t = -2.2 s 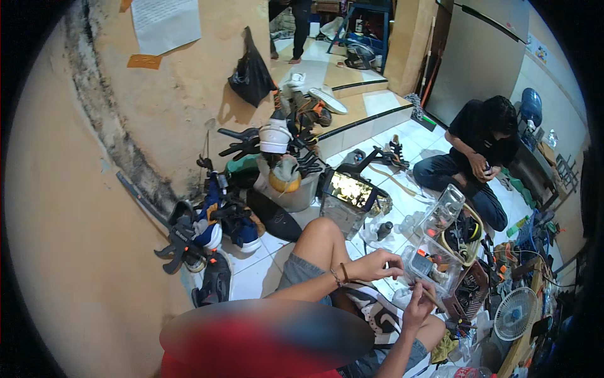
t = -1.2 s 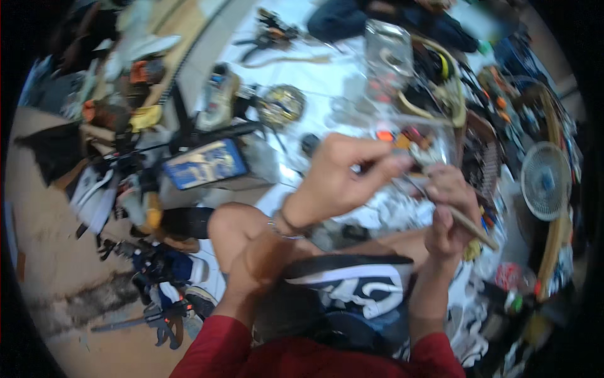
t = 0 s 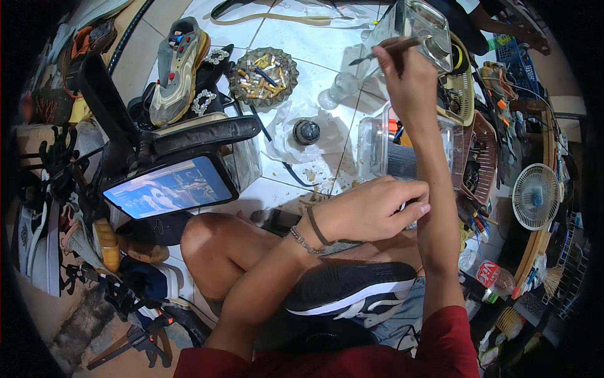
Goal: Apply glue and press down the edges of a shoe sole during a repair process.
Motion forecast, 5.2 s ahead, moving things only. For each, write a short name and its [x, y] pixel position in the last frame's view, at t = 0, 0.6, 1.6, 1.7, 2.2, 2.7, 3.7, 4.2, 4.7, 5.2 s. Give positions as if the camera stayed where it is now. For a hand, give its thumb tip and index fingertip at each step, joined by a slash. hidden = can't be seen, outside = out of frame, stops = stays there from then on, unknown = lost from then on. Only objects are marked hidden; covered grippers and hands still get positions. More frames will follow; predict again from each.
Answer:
black and white sneaker: [351, 291] [351, 291] [357, 288] [355, 282] [353, 276] stops
wooden-handled palette knife: [389, 50] [462, 81] [421, 259] [424, 244] [416, 282] [397, 293] [396, 296] [396, 299] stops
left hand: [427, 210]/[415, 208] [412, 226]/[384, 219] [343, 298]/[332, 274] [347, 291]/[328, 266] [344, 277]/[330, 255] [344, 280]/[334, 259] [346, 284]/[337, 263] [343, 280]/[336, 260] [340, 281]/[334, 260] [349, 287]/[341, 264]
right hand: [368, 55]/[381, 57] [459, 73]/[444, 76] [406, 259]/[405, 251] [405, 246]/[400, 239] [396, 277]/[404, 273] [377, 287]/[387, 287] [382, 290]/[384, 289] [377, 293]/[383, 289] [376, 296]/[380, 288] [372, 294]/[379, 290]

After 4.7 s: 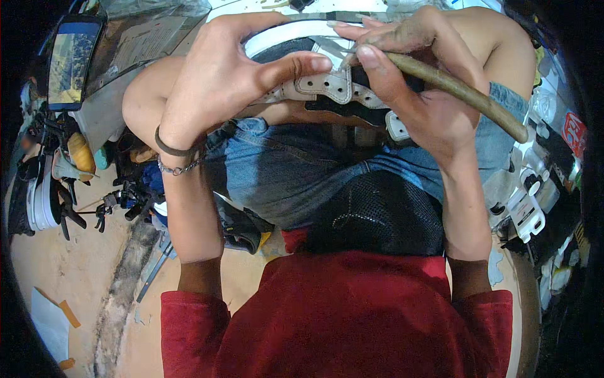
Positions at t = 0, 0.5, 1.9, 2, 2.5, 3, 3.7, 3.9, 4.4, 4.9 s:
black and white sneaker: [347, 70] [348, 69] [367, 70] [363, 68] [343, 65] [348, 70] [358, 77] [386, 77] [389, 59] [386, 62]
wooden-handled palette knife: [425, 73] [425, 74] [421, 84] [423, 87] [420, 86] [420, 90] [449, 48] hidden hidden hidden
left hand: [315, 65]/[299, 40] [329, 67]/[310, 40] [332, 75]/[313, 46] [330, 76]/[311, 50] [316, 76]/[300, 45] [323, 79]/[304, 47] [327, 78]/[318, 37] [332, 78]/[324, 28] [335, 71]/[336, 31] [338, 78]/[331, 30]
right hand: [369, 56]/[384, 50] [359, 52]/[383, 53] [376, 64]/[389, 64] [382, 66]/[391, 68] [353, 65]/[375, 58] [364, 67]/[375, 67] [399, 32]/[409, 30] unknown

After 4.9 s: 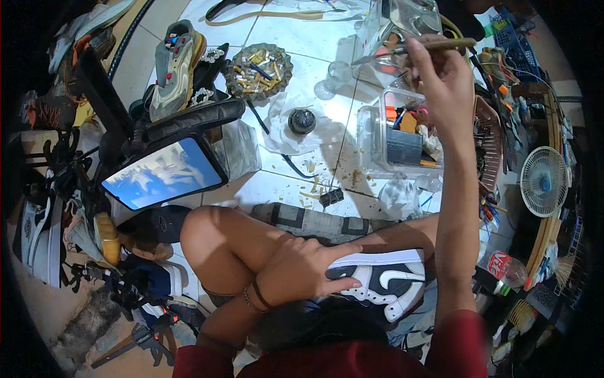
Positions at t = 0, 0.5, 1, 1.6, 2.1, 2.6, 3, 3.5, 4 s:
wooden-handled palette knife: [420, 47] [444, 56] [339, 60] [435, 41] [344, 59] [358, 53] [383, 53] [464, 90] [480, 142]
right hand: [411, 40]/[407, 44] [427, 49]/[418, 51] [333, 65]/[345, 63] [433, 38]/[420, 38] [338, 67]/[350, 63] [346, 66]/[362, 65] [360, 59]/[374, 61] [479, 89]/[459, 80] [489, 143]/[479, 128]

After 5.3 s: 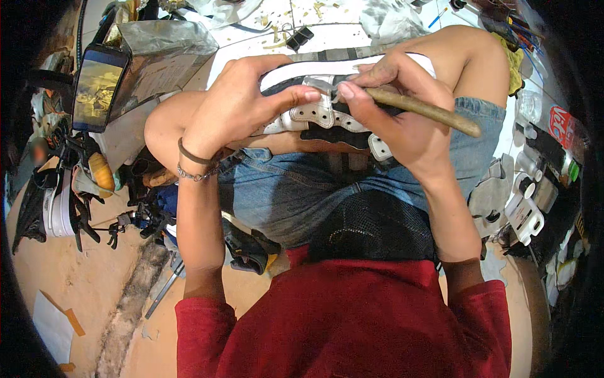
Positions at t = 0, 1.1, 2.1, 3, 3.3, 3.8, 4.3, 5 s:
wooden-handled palette knife: [401, 101] [391, 109] [393, 109] [393, 113] [391, 114] [394, 118] [386, 119] [393, 116]
left hand: [315, 95]/[296, 74] [316, 96]/[298, 75] [316, 100]/[300, 79] [312, 103]/[298, 81] [311, 104]/[297, 80] [311, 103]/[298, 81] [316, 104]/[298, 76] [317, 109]/[299, 79]
right hand: [344, 88]/[362, 83] [339, 90]/[360, 88] [340, 93]/[359, 91] [346, 99]/[364, 97] [343, 103]/[360, 98] [341, 102]/[361, 101] [338, 101]/[355, 100] [347, 102]/[361, 101]

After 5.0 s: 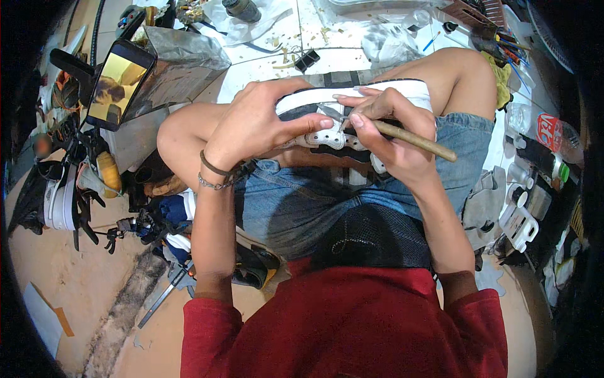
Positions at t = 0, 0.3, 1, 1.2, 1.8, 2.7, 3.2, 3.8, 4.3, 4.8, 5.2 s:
black and white sneaker: [347, 113] [346, 114] [347, 117] [349, 119] [346, 116] [342, 115] [341, 113] [341, 114] [342, 114] [360, 136] [357, 143]
wooden-handled palette knife: [392, 130] [387, 138] [373, 160] [369, 160] [372, 158] [369, 162] [371, 164] [357, 163] [374, 162] [418, 132] [422, 132]
left hand: [324, 125]/[308, 98] [322, 124]/[308, 97] [322, 128]/[309, 101] [320, 129]/[309, 101] [321, 128]/[308, 100] [324, 128]/[305, 102] [321, 133]/[309, 101] [320, 130]/[315, 93] [322, 132]/[315, 94] [328, 121]/[317, 107] [354, 117]/[350, 105]
right hand: [352, 118]/[364, 117] [346, 123]/[362, 120] [355, 149]/[355, 136] [350, 153]/[350, 138] [352, 151]/[359, 139] [346, 149]/[358, 143] [348, 156]/[360, 149] [338, 157]/[345, 142] [349, 153]/[362, 149] [418, 116]/[413, 121] [417, 107]/[411, 116]

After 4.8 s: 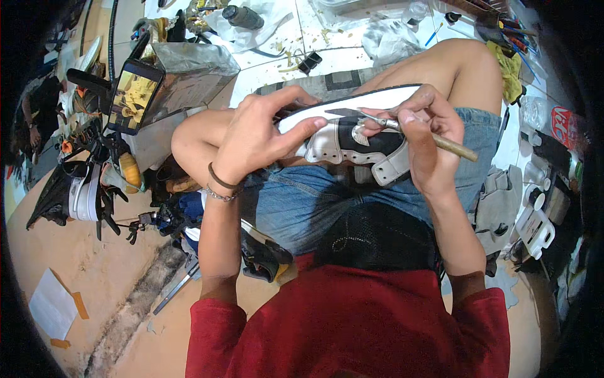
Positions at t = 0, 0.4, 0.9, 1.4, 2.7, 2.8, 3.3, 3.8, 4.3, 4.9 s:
wooden-handled palette knife: [406, 128] [406, 127] [411, 15] outside outside outside outside hidden [440, 42] [384, 52]
left hand: [321, 120]/[312, 107] [334, 116]/[333, 105] [336, 35]/[337, 39] outside [316, 24]/[319, 38] [320, 19]/[323, 33] [317, 21]/[319, 27] [319, 32]/[311, 42] [266, 55]/[269, 54] [321, 119]/[300, 102]
right hand: [403, 111]/[402, 117] [398, 102]/[396, 111] [389, 23]/[390, 10] outside outside outside outside outside [432, 22]/[431, 24] [359, 56]/[360, 47]

